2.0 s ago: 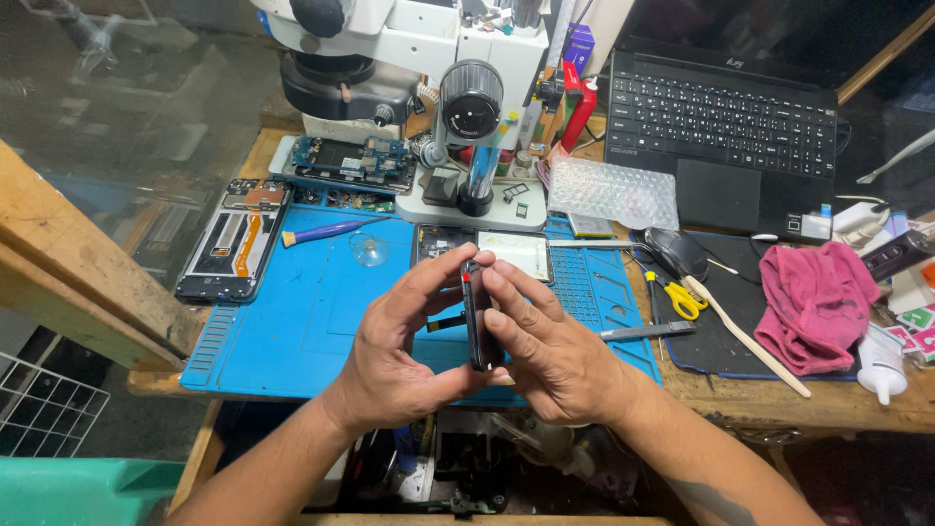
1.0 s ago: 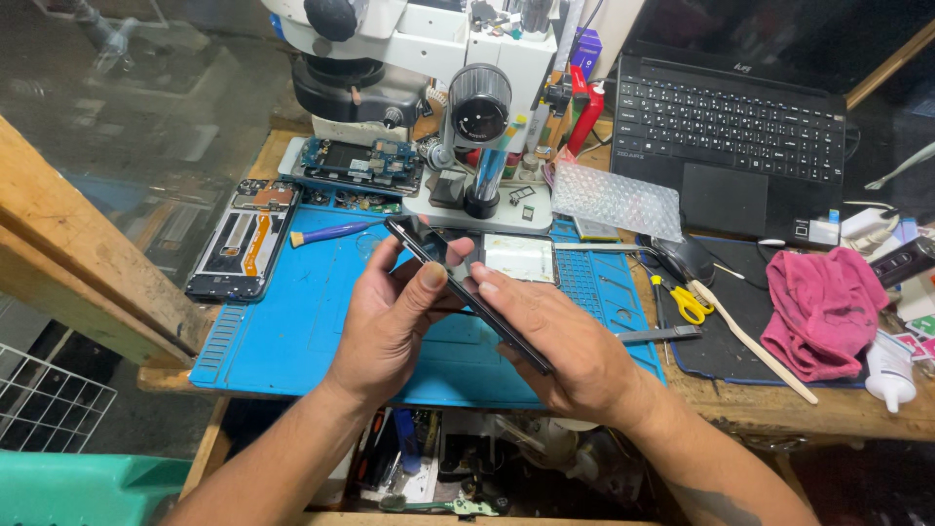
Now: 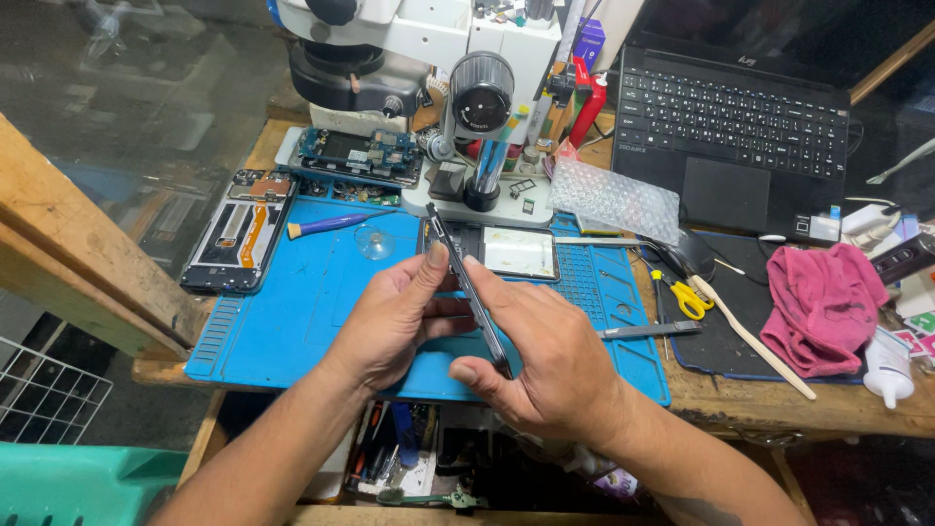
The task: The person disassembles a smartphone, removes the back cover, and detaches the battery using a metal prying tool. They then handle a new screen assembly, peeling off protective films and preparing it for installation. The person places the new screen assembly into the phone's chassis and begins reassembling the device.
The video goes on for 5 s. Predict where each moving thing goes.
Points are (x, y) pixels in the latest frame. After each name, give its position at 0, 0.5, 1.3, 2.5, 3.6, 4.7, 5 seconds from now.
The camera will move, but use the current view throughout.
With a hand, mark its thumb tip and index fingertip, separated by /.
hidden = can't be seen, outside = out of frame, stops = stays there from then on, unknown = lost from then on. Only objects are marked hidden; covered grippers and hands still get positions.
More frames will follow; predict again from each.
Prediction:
opened smartphone with black screen and green circuit board: (469, 292) (475, 333) (488, 332) (499, 355) (463, 283) (426, 251) (454, 267)
left hand: (436, 250)/(474, 267) (474, 310)/(485, 257) (491, 337)/(473, 229) (505, 369)/(517, 326) (455, 268)/(451, 222) (433, 278)/(384, 205) (421, 255)/(413, 215)
right hand: (453, 372)/(473, 263) (499, 467)/(481, 277) (513, 470)/(495, 268) (518, 301)/(503, 290) (459, 365)/(460, 249) (498, 294)/(501, 267) (491, 310)/(504, 276)

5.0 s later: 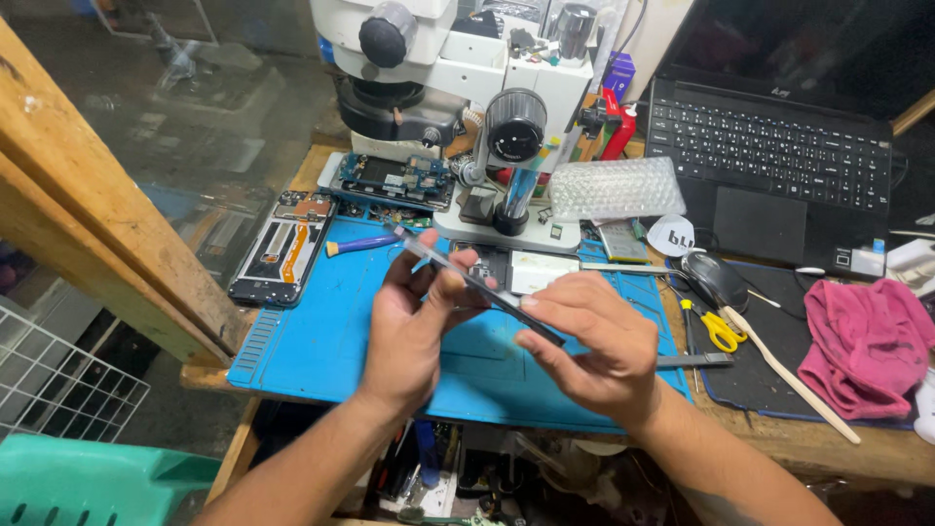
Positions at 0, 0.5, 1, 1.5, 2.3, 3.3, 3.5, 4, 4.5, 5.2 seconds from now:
opened smartphone with black screen and green circuit board: (479, 286) (478, 293) (473, 315) (481, 351) (462, 352) (551, 307) (551, 329) (480, 359) (495, 372) (497, 376)
flat grey metal prying tool: (685, 359) (685, 359) (685, 359) (685, 359) (685, 359) (685, 359) (685, 359) (645, 360) (666, 365) (688, 369)
left hand: (448, 274)/(440, 235) (443, 258)/(482, 290) (446, 276)/(483, 265) (445, 331)/(492, 256) (410, 400)/(472, 266) (524, 349)/(495, 266) (514, 342)/(509, 281) (469, 329)/(495, 320) (491, 425)/(498, 337) (489, 420)/(495, 339)
right hand: (514, 329)/(528, 297) (468, 358)/(496, 302) (467, 424)/(491, 277) (460, 470)/(474, 326) (503, 456)/(497, 390) (628, 374)/(568, 363) (600, 433)/(570, 388) (643, 372)/(640, 350) (597, 385)/(601, 346) (533, 378)/(527, 354)

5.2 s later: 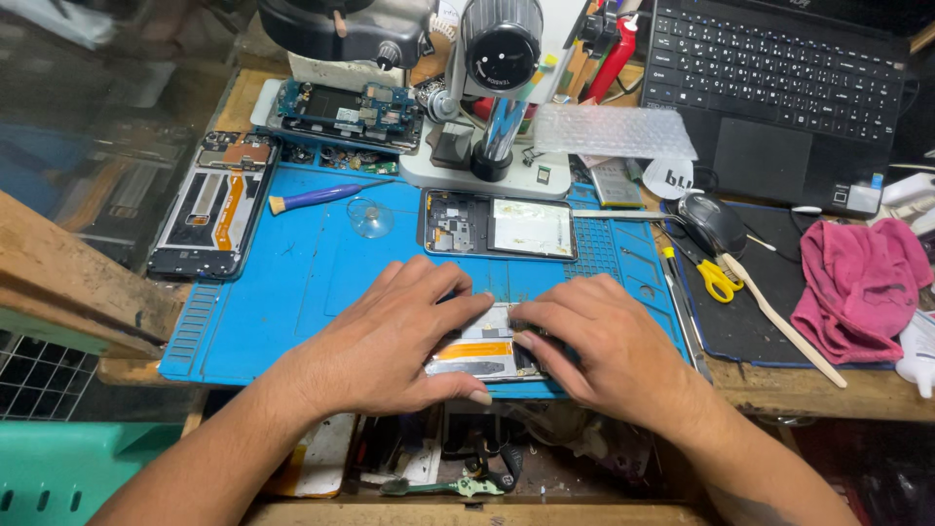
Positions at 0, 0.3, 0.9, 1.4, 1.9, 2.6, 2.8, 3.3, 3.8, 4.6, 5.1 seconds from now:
opened smartphone with black screen and green circuit board: (486, 345) (477, 345) (480, 338) (483, 321) (482, 327) stops
left hand: (480, 393)/(484, 303) (463, 399)/(473, 291) (472, 345)/(469, 317) (467, 332)/(471, 315) (452, 343)/(462, 323) stops
right hand: (527, 345)/(520, 320) (508, 339)/(507, 308) (517, 329)/(515, 304) (534, 351)/(536, 309) (526, 414)/(514, 339) (523, 419)/(514, 321) (523, 419)/(513, 320) (520, 422)/(514, 318) (526, 427)/(516, 323) (531, 422)/(516, 321) (536, 427)/(519, 320)

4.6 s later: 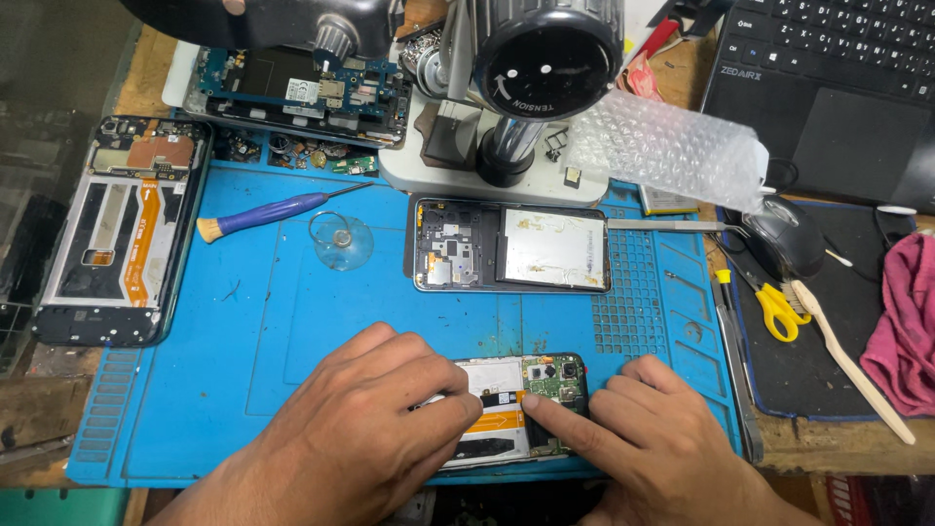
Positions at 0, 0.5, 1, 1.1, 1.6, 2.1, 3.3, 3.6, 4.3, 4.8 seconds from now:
opened smartphone with black screen and green circuit board: (494, 412) (494, 413) (491, 412) (492, 411) (492, 413) (489, 411) (504, 432) (498, 423) (484, 436) (485, 431)
curved metal tweezers: (668, 225) (668, 225) (668, 225) (668, 225) (668, 225) (668, 225) (668, 225) (647, 224) (710, 259) (749, 444)
left hand: (455, 438)/(462, 421) (456, 436)/(463, 419) (455, 438)/(462, 421) (456, 438)/(463, 421) (468, 476)/(487, 384) (472, 485)/(492, 372) (472, 473)/(494, 349) (463, 469)/(484, 341) (440, 498)/(455, 381) (427, 494)/(442, 384)
right hand: (551, 524)/(535, 394) (555, 524)/(539, 392) outside/(534, 396) (543, 525)/(533, 395) outside/(543, 392) (527, 521)/(533, 389) (747, 398)/(770, 380) (670, 272)/(680, 235) (725, 286)/(735, 268) (700, 422)/(694, 403)

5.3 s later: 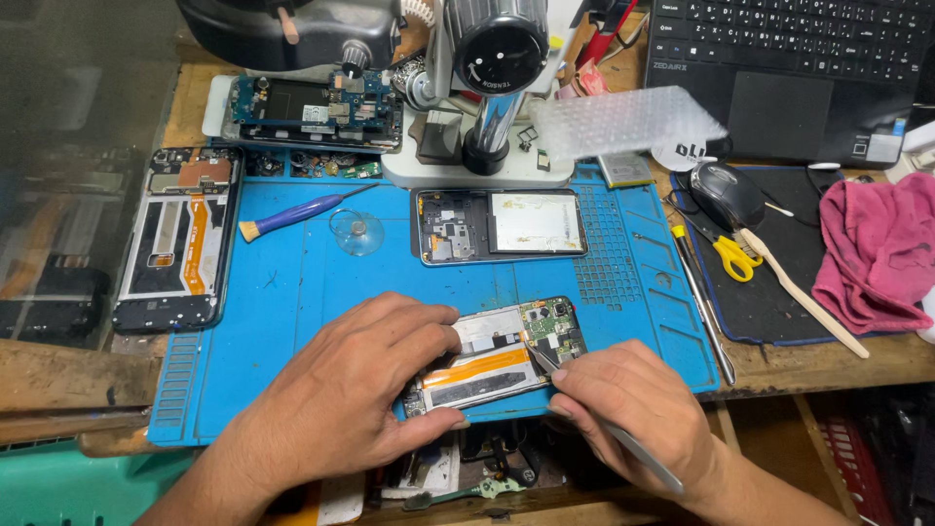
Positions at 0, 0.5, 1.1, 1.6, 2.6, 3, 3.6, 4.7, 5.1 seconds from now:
opened smartphone with black screen and green circuit board: (492, 357) (489, 356) (487, 357) (486, 355) (493, 352) (497, 350) (500, 350) (510, 348) (510, 348)
curved metal tweezers: (599, 415) (583, 432) (543, 443) (557, 440) (592, 425) (595, 423) (597, 416) (609, 426) (618, 425)
left hand: (452, 422)/(452, 346) (452, 424)/(451, 352) (439, 436)/(427, 361) (443, 433)/(439, 365) (477, 434)/(488, 340) (480, 429)/(499, 337) (485, 430)/(510, 334) (496, 421)/(520, 327) (496, 421)/(517, 327)
right hand: (553, 398)/(562, 375) (542, 409)/(545, 380) (517, 457)/(528, 422) (514, 434)/(525, 405) (541, 405)/(553, 379) (544, 404)/(558, 377) (552, 398)/(563, 375) (563, 403)/(577, 385) (569, 400)/(582, 384)

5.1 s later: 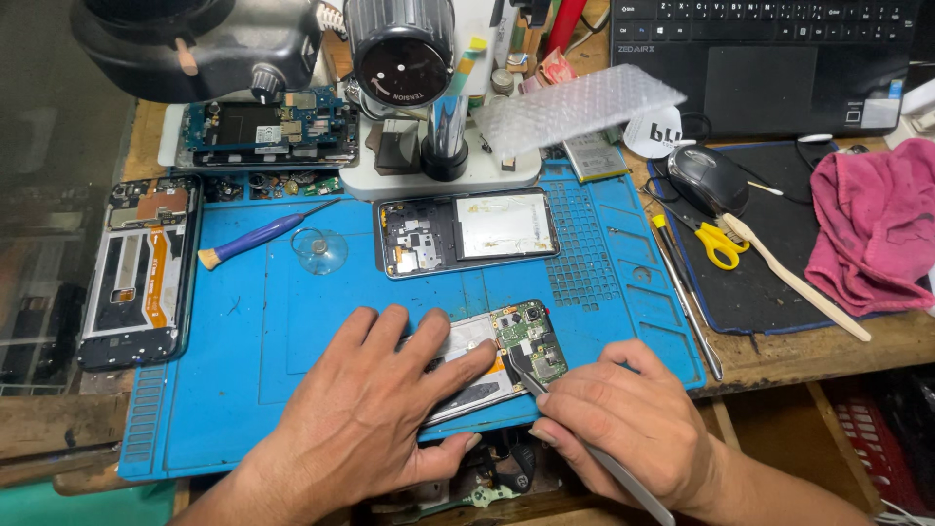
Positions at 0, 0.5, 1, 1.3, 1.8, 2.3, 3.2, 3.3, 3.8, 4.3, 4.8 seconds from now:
opened smartphone with black screen and green circuit board: (476, 365) (474, 367) (461, 368) (453, 368) (458, 369) (465, 373) (477, 369) (477, 369) (478, 369) (471, 371) (465, 366)
curved metal tweezers: (587, 441) (626, 411) (550, 385) (546, 387) (649, 306) (686, 324) (581, 461) (574, 460) (565, 461) (703, 411) hidden
left hand: (467, 442)/(481, 344) (460, 447)/(479, 346) (458, 448)/(477, 346) (454, 449)/(470, 347) (428, 431)/(419, 336) (440, 435)/(429, 350) (471, 437)/(475, 355) (471, 436)/(475, 354) (471, 436)/(474, 354) (453, 445)/(430, 326) (448, 429)/(422, 314)
right hand: (537, 417)/(547, 402) (564, 401)/(572, 366) (531, 402)/(507, 350) (519, 407)/(502, 351) (626, 336)/(637, 283) (674, 326)/(678, 307) (535, 415)/(532, 392) (532, 416)/(530, 393) (527, 412)/(523, 389) (632, 356)/(643, 344) (574, 284)/(588, 229)

